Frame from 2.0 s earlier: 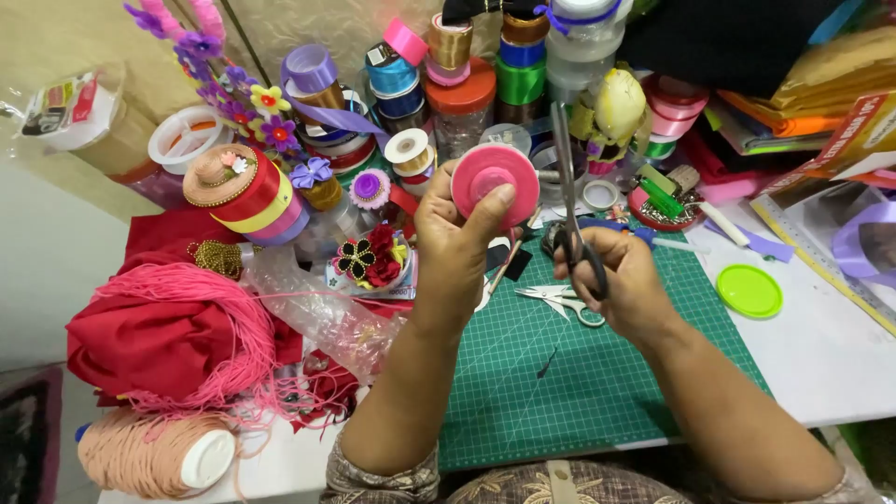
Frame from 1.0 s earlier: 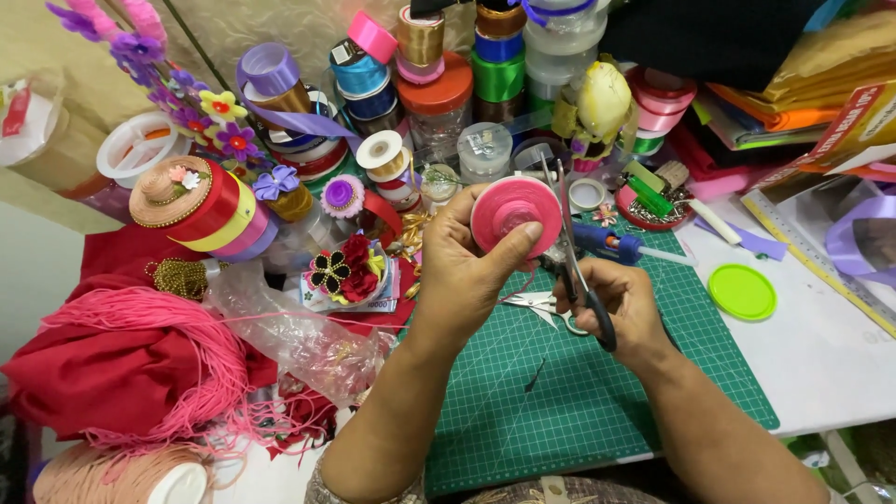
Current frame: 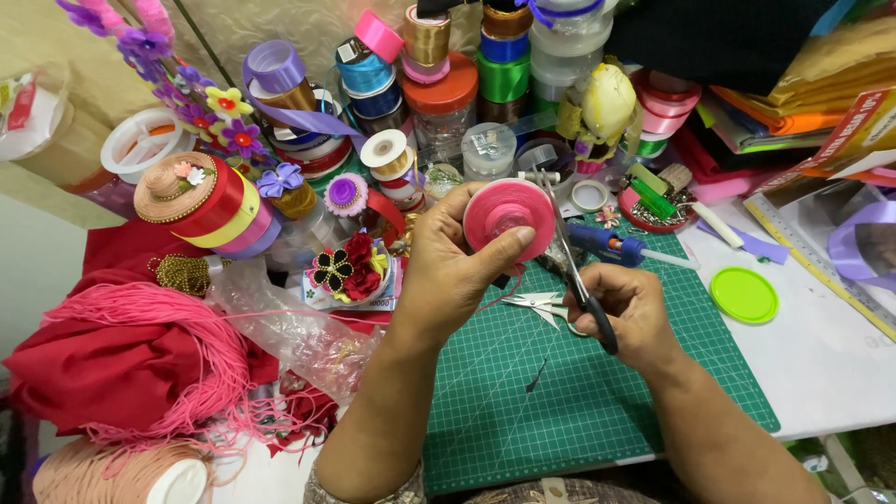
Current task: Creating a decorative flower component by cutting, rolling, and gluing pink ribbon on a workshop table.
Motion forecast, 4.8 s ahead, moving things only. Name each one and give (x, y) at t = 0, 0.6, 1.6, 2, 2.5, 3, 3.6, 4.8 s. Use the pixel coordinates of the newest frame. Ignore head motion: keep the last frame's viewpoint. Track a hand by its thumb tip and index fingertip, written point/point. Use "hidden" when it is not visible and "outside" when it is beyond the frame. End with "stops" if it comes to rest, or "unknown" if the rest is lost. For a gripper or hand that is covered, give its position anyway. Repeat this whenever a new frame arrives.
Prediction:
pink round coiled disc: (510, 221) (510, 221) (500, 229) (503, 234) (504, 236) (513, 240) (501, 243) (486, 245)
large black-handled scissors: (568, 262) (567, 261) (561, 267) (562, 268) (564, 270) (569, 271) (564, 273) (556, 274)
left hand: (536, 232)/(520, 200) (538, 233)/(524, 200) (525, 247)/(516, 207) (526, 252)/(524, 206) (526, 254)/(524, 208) (534, 257)/(536, 207) (521, 262)/(525, 219) (508, 265)/(509, 215)
right hand: (565, 325)/(566, 306) (565, 325)/(565, 306) (563, 334)/(563, 315) (563, 333)/(564, 313) (566, 336)/(561, 313) (570, 336)/(569, 314) (569, 341)/(570, 322) (559, 336)/(577, 326)

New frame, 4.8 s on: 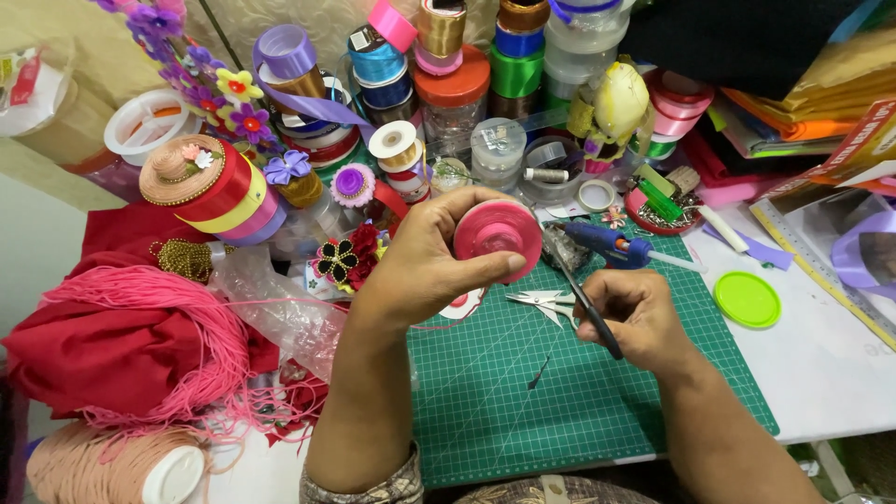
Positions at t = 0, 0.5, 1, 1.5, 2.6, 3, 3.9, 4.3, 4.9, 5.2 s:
pink round coiled disc: (498, 239) (519, 212) (525, 219) (530, 227) (527, 216) (531, 222) (532, 226) (520, 228) (509, 228) (525, 203)
large black-handled scissors: (564, 272) (578, 260) (578, 261) (583, 264) (581, 255) (584, 260) (585, 261) (577, 264) (571, 264) (583, 249)
left hand: (521, 260)/(523, 210) (541, 206)/(530, 178) (549, 217)/(539, 184) (554, 225)/(547, 192) (555, 209)/(543, 174) (560, 215)/(550, 184) (556, 221)/(549, 193) (548, 227)/(541, 196) (535, 230)/(527, 180) (550, 204)/(530, 165)
right hand: (567, 333)/(583, 324) (569, 320)/(572, 305) (574, 325)/(572, 305) (575, 323)/(577, 306) (570, 315)/(578, 305) (574, 323)/(577, 302) (572, 322)/(578, 307) (567, 328)/(578, 314) (562, 326)/(580, 319) (566, 307)/(579, 303)

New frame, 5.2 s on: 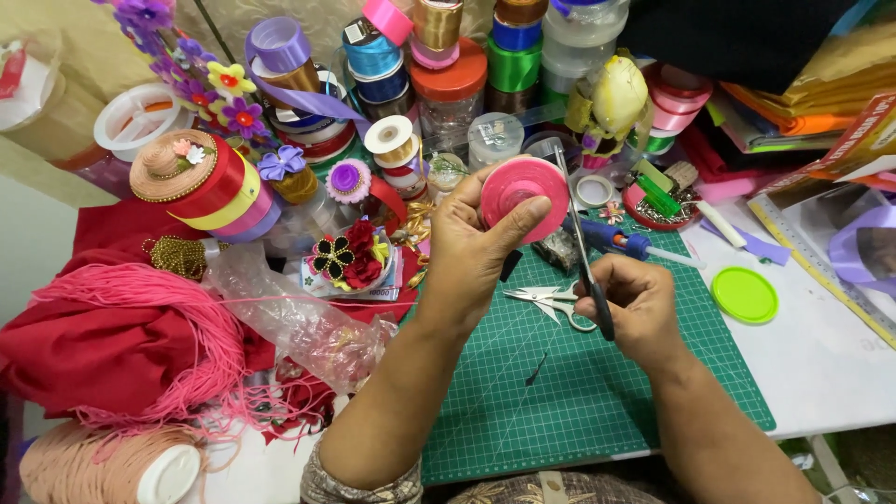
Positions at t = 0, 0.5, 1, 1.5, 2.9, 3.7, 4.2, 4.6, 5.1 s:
pink round coiled disc: (524, 199) (532, 212) (522, 215) (521, 225) (519, 234) (501, 240) (527, 211) (525, 218) (518, 221)
large black-handled scissors: (581, 245) (585, 253) (578, 255) (577, 261) (576, 267) (568, 273) (582, 249) (581, 256) (577, 258)
left hand: (549, 199)/(528, 160) (560, 217)/(544, 179) (548, 221)/(537, 185) (548, 236)/(541, 198) (546, 255)/(544, 211) (525, 264)/(525, 225) (547, 205)/(537, 177) (547, 216)/(538, 187) (542, 220)/(535, 190)
right hand: (565, 303)/(577, 299) (574, 309)/(579, 298) (568, 311)/(576, 302) (565, 320)/(572, 307) (572, 330)/(574, 313) (565, 331)/(576, 321) (568, 306)/(577, 300) (572, 314)/(575, 302) (569, 315)/(579, 307)

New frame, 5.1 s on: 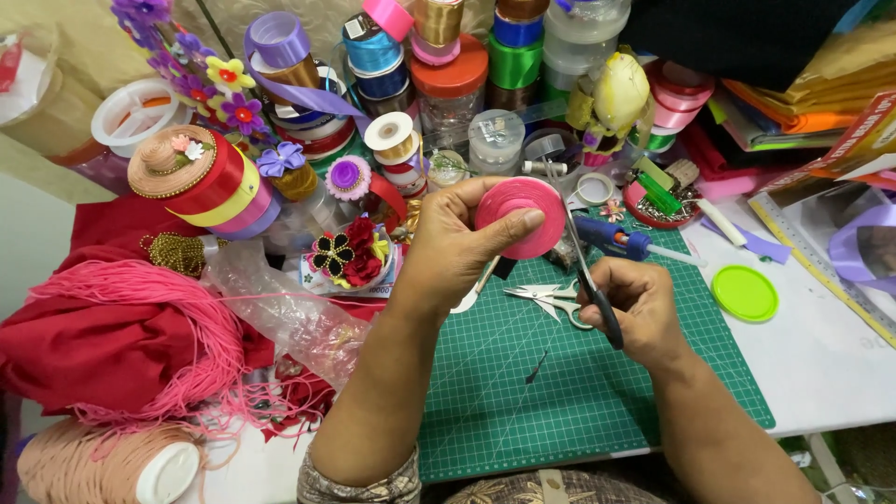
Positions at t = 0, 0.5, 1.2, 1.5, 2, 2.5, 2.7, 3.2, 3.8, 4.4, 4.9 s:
pink round coiled disc: (519, 218) (514, 228) (518, 227) (513, 228) (510, 235) (499, 240) (501, 246) (489, 254) (495, 260) (497, 241) (490, 197)
large black-handled scissors: (578, 256) (573, 261) (575, 260) (572, 263) (569, 266) (563, 270) (561, 274) (555, 278) (557, 279) (613, 255) (741, 295)
left hand: (543, 217)/(537, 188) (539, 234)/(533, 198) (544, 229)/(540, 198) (538, 232)/(532, 200) (537, 244)/(535, 210) (523, 246)/(520, 213) (526, 258)/(524, 226) (514, 267)/(517, 237) (516, 273)/(519, 240) (517, 252)/(520, 213) (500, 193)/(485, 176)
right hand: (570, 313)/(580, 306) (568, 324)/(577, 310) (568, 325)/(573, 307) (568, 326)/(579, 313) (566, 327)/(572, 313) (564, 328)/(582, 321) (562, 333)/(575, 321) (561, 336)/(584, 326) (559, 343)/(581, 328) (605, 300)/(604, 294) (756, 338)/(768, 340)

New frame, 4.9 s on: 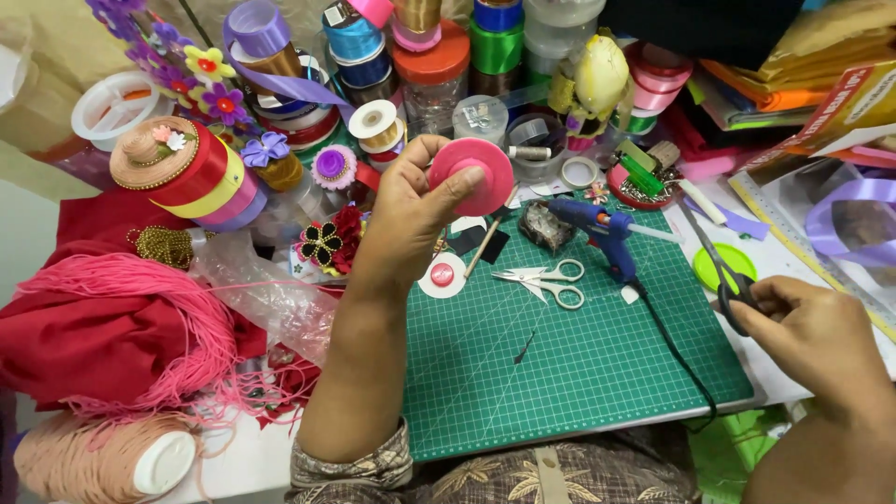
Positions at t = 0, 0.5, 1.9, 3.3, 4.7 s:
pink round coiled disc: (470, 176) (486, 162) (480, 149) (434, 109) (433, 107)
large black-handled scissors: (720, 269) (700, 290) (702, 289) hidden hidden
blue hot glue gun: (599, 227) (599, 227) (556, 267) (594, 156) (590, 153)
left hand: (479, 171)/(466, 156) (487, 161)/(472, 141) (480, 148)/(464, 138) (441, 109)/(425, 87) (442, 109)/(428, 88)
right hand: (735, 311)/(747, 313) (723, 318)/(736, 306) (571, 300)/(573, 251) (581, 182)/(577, 160) (574, 178)/(575, 183)

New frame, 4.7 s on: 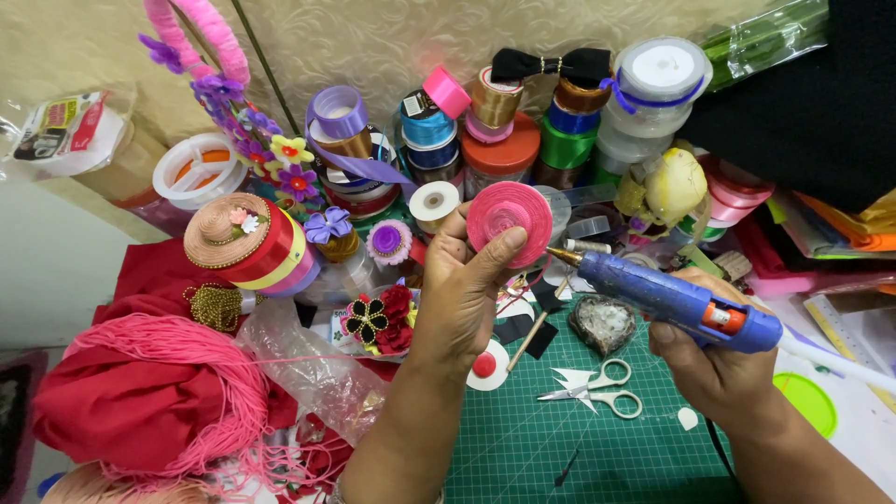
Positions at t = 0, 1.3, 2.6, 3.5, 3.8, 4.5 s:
pink round coiled disc: (508, 224) (513, 226) (519, 227) (527, 229) stops
blue hot glue gun: (675, 300) (684, 296) (695, 295) (706, 294) (711, 294) (705, 299)
left hand: (520, 234)/(503, 201) (523, 234)/(507, 201) (525, 235)/(518, 203) stops
right hand: (655, 323)/(652, 322) (663, 320)/(659, 313) (671, 315)/(675, 316) (680, 314)/(683, 319) (684, 313)/(689, 313) (681, 319)/(681, 325)

